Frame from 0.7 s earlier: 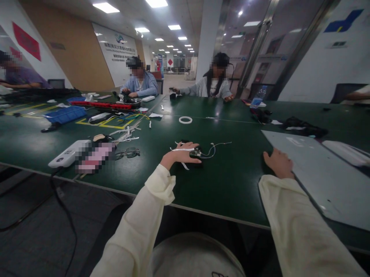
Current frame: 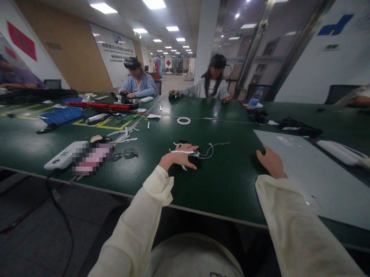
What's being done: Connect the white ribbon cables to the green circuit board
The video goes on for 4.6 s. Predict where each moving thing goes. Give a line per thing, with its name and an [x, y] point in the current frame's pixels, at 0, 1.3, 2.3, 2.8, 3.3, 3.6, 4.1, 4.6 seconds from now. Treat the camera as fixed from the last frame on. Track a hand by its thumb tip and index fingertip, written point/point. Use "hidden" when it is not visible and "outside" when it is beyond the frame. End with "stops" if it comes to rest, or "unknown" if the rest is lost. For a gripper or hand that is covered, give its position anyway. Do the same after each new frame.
large gray flat panel: [312, 172] [283, 165] [234, 161] [213, 162] [211, 161] [208, 160] stops
green circuit board in black frame: [191, 155] [191, 151] [195, 145] [202, 153] [207, 162] [209, 162] [210, 162] [206, 159]
long white ribbon strip: [182, 152] [182, 150] [181, 146] [189, 152] [197, 157] [200, 158] [198, 158] [178, 144]
curved white ribbon strip: [184, 167] [184, 167] [187, 162] [191, 168] [197, 173] [198, 170] [199, 165] [200, 160]
left hand: [196, 169]/[199, 148] [198, 167]/[200, 144] [199, 159]/[200, 134] [205, 168]/[208, 144] [211, 173]/[214, 154] [214, 173]/[217, 154] [215, 173]/[216, 153] [193, 140]/[195, 138]
right hand: [258, 151]/[263, 147] [246, 150]/[245, 149] [212, 176]/[204, 170] [208, 193]/[197, 187] [208, 195]/[199, 192] [208, 194]/[200, 194] [207, 193]/[199, 193] [213, 169]/[206, 167]

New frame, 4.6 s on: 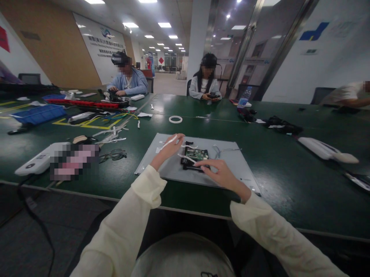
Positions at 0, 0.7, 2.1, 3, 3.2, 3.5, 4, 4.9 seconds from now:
left hand: [183, 139]/[185, 137] [181, 144]/[179, 142] [184, 139]/[184, 140] [185, 143]/[186, 143] [184, 143]/[185, 143] [186, 143]/[186, 144] [183, 144]/[185, 142] [183, 146]/[182, 143]
right hand: [202, 168]/[195, 166] [203, 152]/[199, 150] [193, 144]/[192, 148] [194, 143]/[195, 144] [193, 145]/[193, 146] [192, 145]/[192, 146] [193, 144]/[193, 145] [196, 146]/[196, 142]

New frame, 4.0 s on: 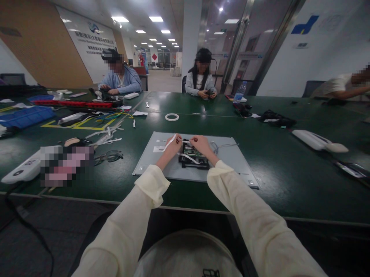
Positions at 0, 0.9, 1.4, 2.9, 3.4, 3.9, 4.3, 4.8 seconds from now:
curved white ribbon strip: [189, 158] [189, 158] [189, 158] [187, 157] [189, 151] [190, 149] [185, 146] [188, 151]
left hand: [180, 142]/[182, 139] [180, 143]/[179, 141] [175, 143]/[176, 141] [189, 145]/[188, 152] [186, 142]/[187, 157] [181, 147]/[178, 149] [180, 144]/[178, 146] [182, 148]/[179, 149]
right hand: [190, 141]/[190, 143] [194, 143]/[194, 139] [201, 154]/[193, 149] [199, 151]/[198, 151] [202, 151]/[198, 146] [204, 151]/[196, 144] [194, 174]/[188, 147] [196, 166]/[193, 143]

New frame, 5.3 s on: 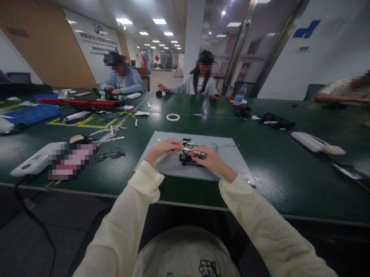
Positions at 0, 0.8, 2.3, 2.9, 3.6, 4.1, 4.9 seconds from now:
long white ribbon strip: hidden [164, 141] [165, 142] [166, 143] [166, 143] [166, 144] [172, 147]
curved white ribbon strip: [187, 150] [184, 154] [183, 156] [183, 158] [183, 158] [183, 159] [187, 163]
left hand: [184, 148]/[180, 152] [182, 149]/[181, 150] [182, 151]/[180, 153] [182, 153]/[181, 153] [180, 152]/[181, 150] [181, 153]/[180, 152] [183, 145]/[183, 145]
right hand: [193, 159]/[189, 153] [191, 162]/[187, 162] [188, 169]/[186, 170] [189, 170]/[188, 171] [189, 171]/[188, 172] [189, 170]/[188, 173] [199, 147]/[196, 151]

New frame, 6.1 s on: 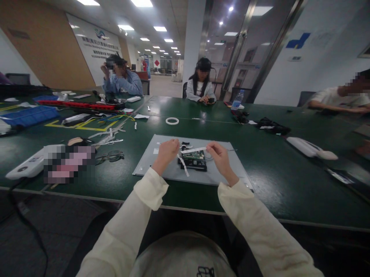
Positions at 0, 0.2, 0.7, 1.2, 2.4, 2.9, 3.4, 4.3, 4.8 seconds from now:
long white ribbon strip: [194, 150] [193, 151] [200, 149] [200, 150] [207, 166] stops
left hand: [180, 144]/[178, 147] [182, 137]/[187, 148] [197, 153]/[195, 161] [198, 151]/[199, 158] [201, 170]/[199, 173] [202, 170]/[199, 174] [202, 171]/[198, 174] [200, 173]/[197, 176] [195, 174]/[194, 177]
right hand: [206, 148]/[206, 152] [204, 149]/[204, 153] [208, 144]/[209, 135] [203, 147]/[200, 147] [205, 162]/[205, 161] [205, 162]/[205, 162] [207, 161]/[206, 159] [210, 163]/[208, 161] [211, 162]/[209, 160]

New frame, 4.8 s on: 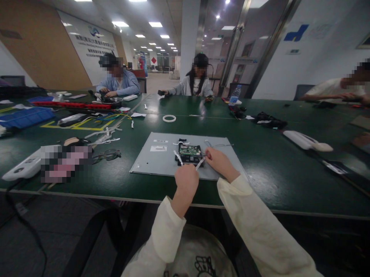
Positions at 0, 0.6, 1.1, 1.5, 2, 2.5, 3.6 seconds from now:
left hand: [192, 170]/[191, 172] [190, 171]/[190, 174] [185, 155]/[183, 158] [167, 135]/[167, 136] [164, 140]/[164, 138] [164, 140]/[164, 136] [165, 142]/[165, 139]
right hand: [208, 157]/[206, 155] [211, 155]/[208, 153] [206, 154]/[205, 155] [201, 155]/[199, 149] [190, 179]/[183, 163] [191, 173]/[188, 159] unknown

